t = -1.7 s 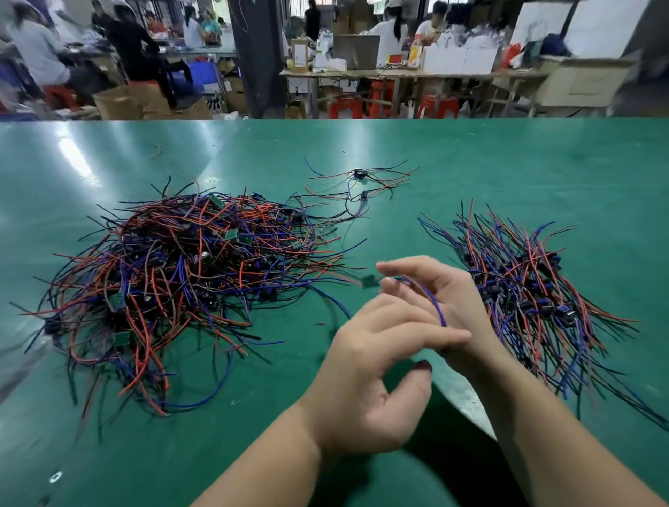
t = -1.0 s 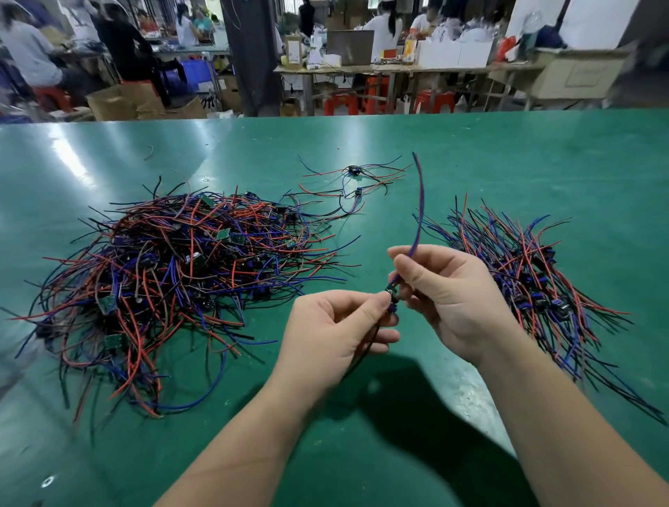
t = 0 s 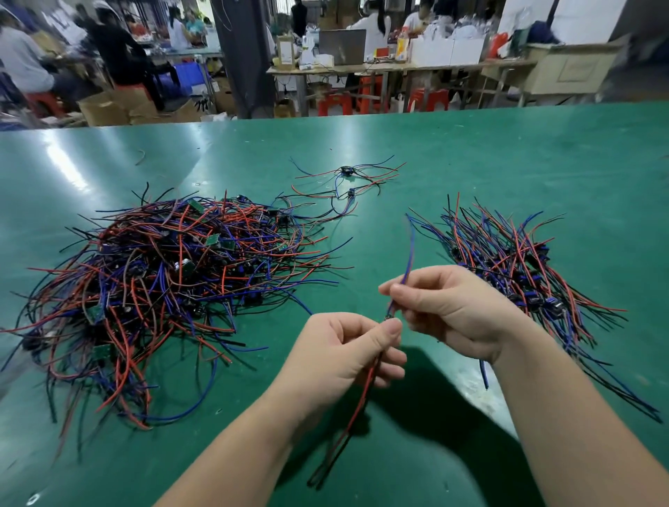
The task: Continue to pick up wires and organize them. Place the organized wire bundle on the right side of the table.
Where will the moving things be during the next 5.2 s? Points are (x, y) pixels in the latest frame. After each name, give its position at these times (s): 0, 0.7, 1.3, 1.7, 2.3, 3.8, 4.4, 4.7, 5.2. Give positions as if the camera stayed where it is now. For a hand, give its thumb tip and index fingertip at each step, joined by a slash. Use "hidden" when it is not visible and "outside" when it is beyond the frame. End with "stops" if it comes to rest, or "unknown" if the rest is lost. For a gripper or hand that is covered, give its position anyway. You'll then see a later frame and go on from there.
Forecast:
small circuit board with colored wires: (388, 319) (398, 356) (331, 274) (354, 277) (367, 314) (558, 230) hidden hidden hidden
left hand: (404, 328)/(402, 349) (414, 364)/(402, 377) (323, 271)/(354, 274) (357, 283)/(347, 289) (381, 317)/(379, 335) (301, 293)/(300, 274) (288, 308)/(274, 292) (290, 284)/(276, 251) (353, 312)/(346, 238)
right hand: (392, 292)/(381, 297) (449, 238)/(475, 248) (383, 327)/(375, 309) (363, 277)/(355, 274) (358, 300)/(362, 313) (546, 232)/(560, 225) (499, 249)/(488, 246) (411, 273)/(401, 271) (364, 282)/(360, 276)

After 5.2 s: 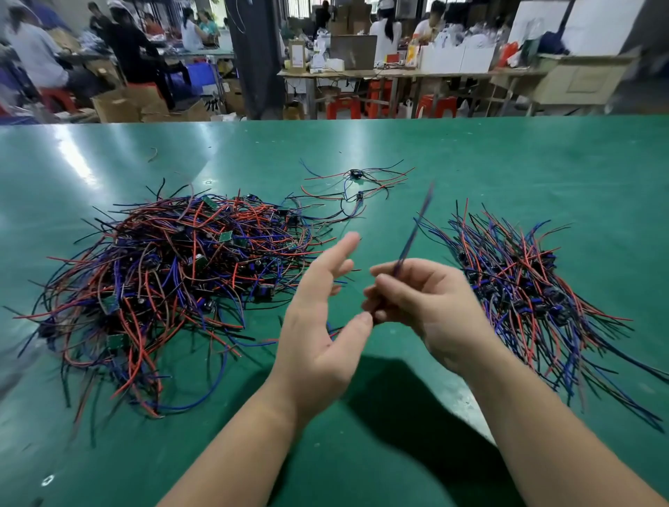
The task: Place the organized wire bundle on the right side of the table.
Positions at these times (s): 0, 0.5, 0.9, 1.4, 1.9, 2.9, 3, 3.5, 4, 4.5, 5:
small circuit board with colored wires: (376, 312) (385, 315) (380, 341) (362, 298) (360, 279) (382, 339) (391, 358) (381, 338) (389, 274) (574, 208) hidden
left hand: (365, 311)/(362, 238) (407, 330)/(394, 334) (411, 342)/(394, 356) (358, 286)/(373, 299) (355, 277)/(359, 279) (389, 330)/(385, 340) (402, 346)/(394, 355) (391, 326)/(381, 333) (350, 278)/(387, 291) (300, 300)/(293, 279) (287, 303)/(277, 296)
right hand: (376, 282)/(372, 276) (386, 277)/(385, 283) (427, 256)/(430, 259) (456, 253)/(447, 255) (383, 280)/(365, 265) (396, 285)/(396, 281) (433, 264)/(436, 262) (477, 248)/(487, 245) (383, 275)/(382, 266) (573, 190)/(571, 180) (471, 275)/(470, 276)

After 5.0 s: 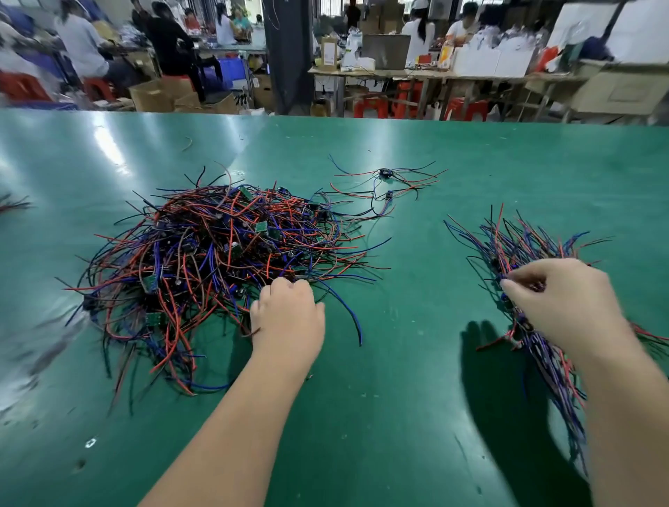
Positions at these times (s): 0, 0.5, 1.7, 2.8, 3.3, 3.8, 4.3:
small circuit board with colored wires: hidden hidden (425, 284) (414, 315) (430, 341) (399, 317) (412, 280)
left hand: (316, 296)/(306, 288) (313, 294)/(306, 298) (411, 289)/(420, 325) (421, 311)/(415, 322) (437, 348)/(429, 354) (408, 326)/(421, 305) (425, 295)/(400, 289)
right hand: (507, 282)/(506, 283) (451, 286)/(445, 287) (437, 264)/(416, 257) (415, 298)/(419, 304) (496, 258)/(497, 256) (491, 249)/(473, 249) (428, 280)/(404, 271)

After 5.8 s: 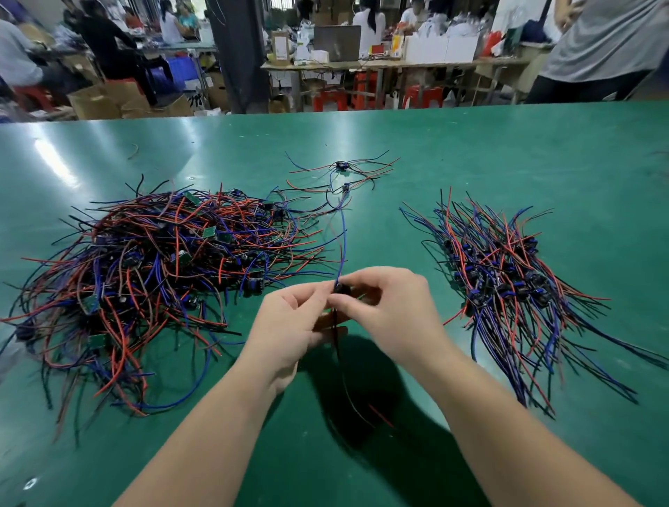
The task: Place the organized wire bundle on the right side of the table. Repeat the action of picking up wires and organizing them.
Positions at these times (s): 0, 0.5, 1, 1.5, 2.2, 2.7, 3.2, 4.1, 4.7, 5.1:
small circuit board with colored wires: (341, 292) (482, 283) hidden hidden hidden hidden hidden hidden hidden hidden
small circuit board with colored wires: hidden hidden hidden hidden hidden hidden (312, 293) (321, 294) (300, 290) (377, 251)
small green circuit board with wires: hidden hidden hidden hidden hidden hidden hidden hidden (261, 244) (256, 301)
left hand: (332, 283)/(347, 286) (308, 298)/(308, 268) (323, 298)/(309, 304) (288, 301)/(268, 282) (288, 265)/(291, 256) (274, 284)/(276, 272) (356, 306)/(358, 301) (306, 252)/(309, 265) (276, 247)/(291, 246) (231, 246)/(240, 253)
right hand: (327, 296)/(330, 288) (481, 279)/(485, 274) (481, 230)/(477, 216) (369, 286)/(361, 288) (360, 291)/(353, 296) (353, 303)/(345, 308) (338, 309)/(353, 243) (338, 287)/(328, 287) (326, 309)/(313, 300) (415, 229)/(404, 234)

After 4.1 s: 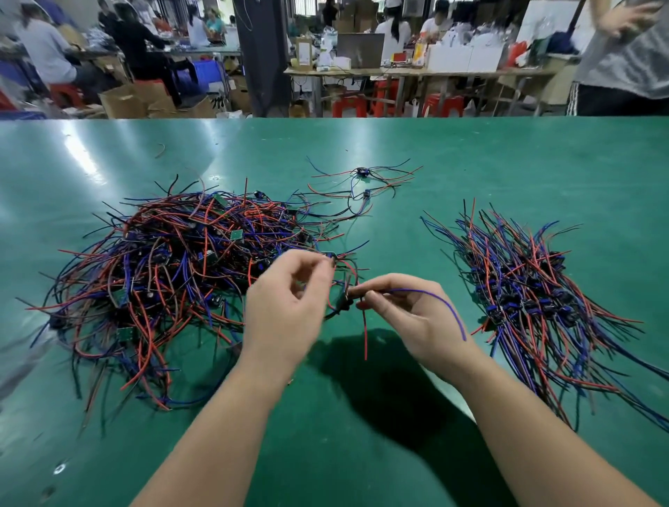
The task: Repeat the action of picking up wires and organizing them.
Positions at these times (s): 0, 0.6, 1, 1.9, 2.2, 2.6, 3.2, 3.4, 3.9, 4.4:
small circuit board with colored wires: (345, 301) (324, 296) (403, 261) (390, 304) (379, 306) (363, 304) (379, 321) (377, 323) (384, 335) (397, 349)
small green circuit board with wires: hidden (287, 248) (278, 304) stops
left hand: (333, 258)/(335, 271) (301, 252)/(318, 252) (257, 248)/(265, 255) (390, 302)/(403, 322) (377, 303)/(391, 315) (368, 291)/(369, 306) (384, 318)/(394, 304) (379, 315)/(397, 318) (394, 338)/(399, 338) (404, 352)/(405, 353)
right hand: (361, 295)/(352, 294) (349, 316)/(338, 307) (444, 241)/(432, 246) (400, 268)/(389, 270) (390, 275)/(373, 269) (366, 310)/(367, 288) (386, 286)/(370, 294) (382, 304)/(372, 301) (400, 285)/(401, 281) (444, 258)/(445, 255)

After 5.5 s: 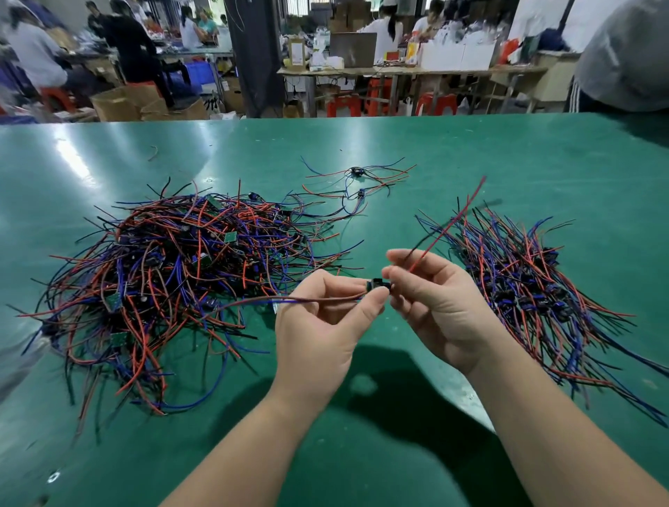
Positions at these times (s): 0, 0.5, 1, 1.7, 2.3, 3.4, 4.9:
small circuit board with colored wires: (378, 285) (416, 306) (404, 351) (355, 304) (501, 239) hidden hidden
small circuit board with colored wires: hidden hidden hidden hidden hidden (344, 286) (366, 299)
left hand: (383, 293)/(363, 292) (386, 291)/(388, 304) (401, 343)/(407, 344) (354, 286)/(357, 297) (320, 314)/(321, 279) (316, 258)/(305, 256) (377, 304)/(371, 309)
right hand: (391, 277)/(389, 259) (402, 279)/(399, 271) (458, 241)/(465, 247) (376, 281)/(383, 271) (494, 235)/(499, 228) (344, 338)/(341, 298) (373, 273)/(381, 272)

